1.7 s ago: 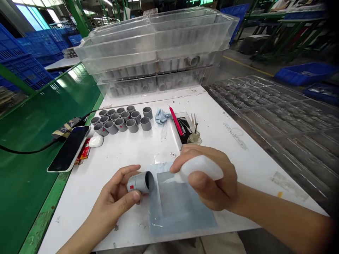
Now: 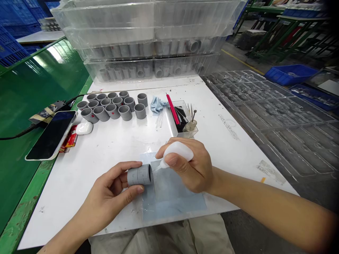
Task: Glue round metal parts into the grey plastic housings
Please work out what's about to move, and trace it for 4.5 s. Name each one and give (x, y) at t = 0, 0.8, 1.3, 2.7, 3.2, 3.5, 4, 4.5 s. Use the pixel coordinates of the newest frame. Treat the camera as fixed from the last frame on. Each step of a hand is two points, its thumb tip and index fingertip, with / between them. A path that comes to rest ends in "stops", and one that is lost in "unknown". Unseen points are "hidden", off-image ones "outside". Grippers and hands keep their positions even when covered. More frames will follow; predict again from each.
left hand: (146, 183)/(142, 165) (145, 181)/(142, 164) (144, 182)/(142, 164) (143, 182)/(138, 167) (142, 183)/(138, 167) (142, 184)/(138, 167) (141, 185)/(137, 169) (140, 184)/(137, 173)
right hand: (164, 157)/(169, 171) (165, 150)/(165, 165) (166, 148)/(167, 163) (167, 156)/(163, 164) (164, 156)/(169, 169) (166, 153)/(163, 169) (172, 152)/(167, 166) (167, 152)/(164, 164)

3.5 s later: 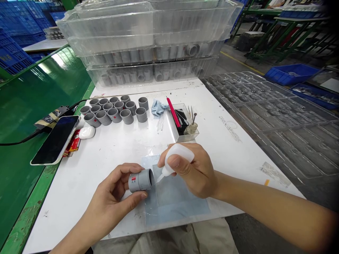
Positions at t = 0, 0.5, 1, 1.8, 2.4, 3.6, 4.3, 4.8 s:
white glue bottle: (176, 157) (181, 153) (178, 153) (173, 156) (177, 153) (173, 151) (176, 153) (176, 151)
left hand: (145, 188)/(140, 170) (143, 188)/(139, 172) (142, 188)/(139, 177) (142, 189)/(140, 174) (142, 189)/(138, 180) (141, 190)/(137, 187) (141, 188)/(138, 176) (141, 190)/(139, 176)
right hand: (167, 157)/(165, 173) (173, 156)/(169, 170) (168, 156)/(165, 168) (162, 157)/(167, 172) (169, 150)/(164, 166) (163, 148)/(162, 163) (166, 151)/(168, 169) (166, 148)/(164, 163)

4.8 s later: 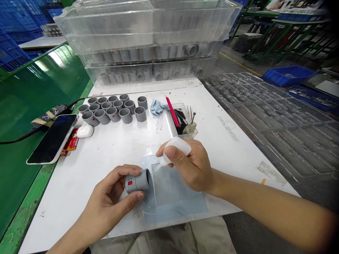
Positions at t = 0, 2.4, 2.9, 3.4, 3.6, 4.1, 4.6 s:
white glue bottle: (175, 150) (204, 116) stops
round metal part: hidden hidden (315, 108) (211, 158) (207, 158) (205, 157) (152, 164)
right hand: (165, 147)/(163, 162) (297, 114)/(304, 113) (307, 108)/(311, 107) (222, 159)/(211, 158) (215, 160)/(206, 158) (211, 156)/(214, 160) (161, 165)/(152, 160)

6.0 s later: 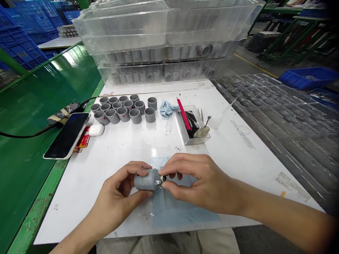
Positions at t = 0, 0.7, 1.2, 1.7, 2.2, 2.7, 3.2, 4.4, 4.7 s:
grey plastic housing: (146, 180) (150, 174) (164, 179) (163, 177) (162, 175) (162, 175) (166, 179) (170, 184) (170, 184)
thin metal rod with dark knob: (207, 123) (207, 123) (207, 123) (255, 110) (173, 171) (192, 160) (219, 119) (181, 175) (230, 156)
left hand: (150, 190)/(146, 176) (152, 173)/(152, 151) (166, 184)/(162, 157) (165, 184)/(159, 155) (166, 182)/(158, 153) (165, 182)/(158, 153) (166, 185)/(162, 158) (169, 192)/(168, 157) (169, 191)/(168, 156)
right hand: (167, 184)/(159, 176) (170, 183)/(157, 174) (219, 126)/(216, 121) (274, 103)/(270, 99) (172, 170)/(165, 170) (199, 158)/(192, 155) (222, 114)/(220, 119) (184, 175)/(183, 180) (230, 148)/(233, 147)

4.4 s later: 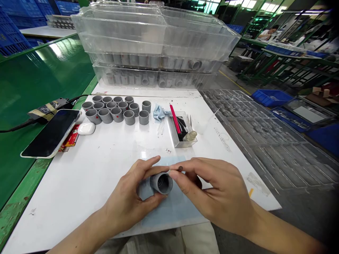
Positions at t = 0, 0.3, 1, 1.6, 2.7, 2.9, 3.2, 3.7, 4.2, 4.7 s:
white glue bottle: (205, 128) (205, 128) (205, 128) (205, 128) (205, 128) (205, 128) (205, 128) (232, 115) (271, 126) (211, 144)
grey plastic housing: (161, 183) (161, 183) (160, 183) (146, 178) hidden hidden hidden hidden hidden hidden
grey plastic housing: (144, 117) (144, 117) (144, 117) (144, 117) (144, 117) (144, 117) (144, 117) (144, 162) (132, 170) (124, 174)
thin metal rod with dark knob: (173, 173) (213, 155) (205, 127) (197, 128) hidden hidden hidden hidden hidden hidden
left hand: (160, 190)/(161, 157) (159, 190)/(161, 156) (159, 189)/(159, 157) (144, 185)/(153, 158) unknown
right hand: (175, 172)/(174, 177) (214, 149)/(215, 148) (210, 121)/(208, 125) (187, 152)/(192, 156) (189, 152)/(193, 157) (211, 139)/(213, 154) (216, 125)/(223, 115) (220, 116)/(222, 106) (229, 125)/(208, 129) (190, 143)/(187, 156)

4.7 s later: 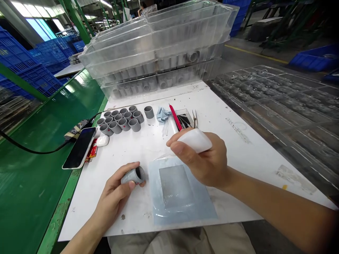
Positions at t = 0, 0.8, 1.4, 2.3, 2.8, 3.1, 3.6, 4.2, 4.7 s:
white glue bottle: (193, 142) (184, 159) (172, 155) (173, 152) (172, 151) (173, 150) (179, 150) (173, 152) (172, 152)
grey plastic housing: (133, 177) (143, 176) (145, 176) (145, 176) (144, 176) (144, 177) (143, 176) (144, 179) (144, 180)
left hand: (134, 178)/(135, 162) (138, 174)/(143, 165) (147, 183)/(143, 166) (145, 180)/(143, 166) (145, 180)/(144, 167) (146, 180)/(145, 168) (141, 177)/(143, 168) (148, 188)/(139, 177) (148, 188)/(139, 177)
right hand: (170, 144)/(174, 155) (166, 165)/(166, 168) (158, 158)/(170, 173) (160, 151)/(167, 167) (160, 149)/(166, 166) (161, 150)/(171, 167) (168, 150)/(184, 171) (160, 152)/(179, 171) (160, 152)/(169, 169)

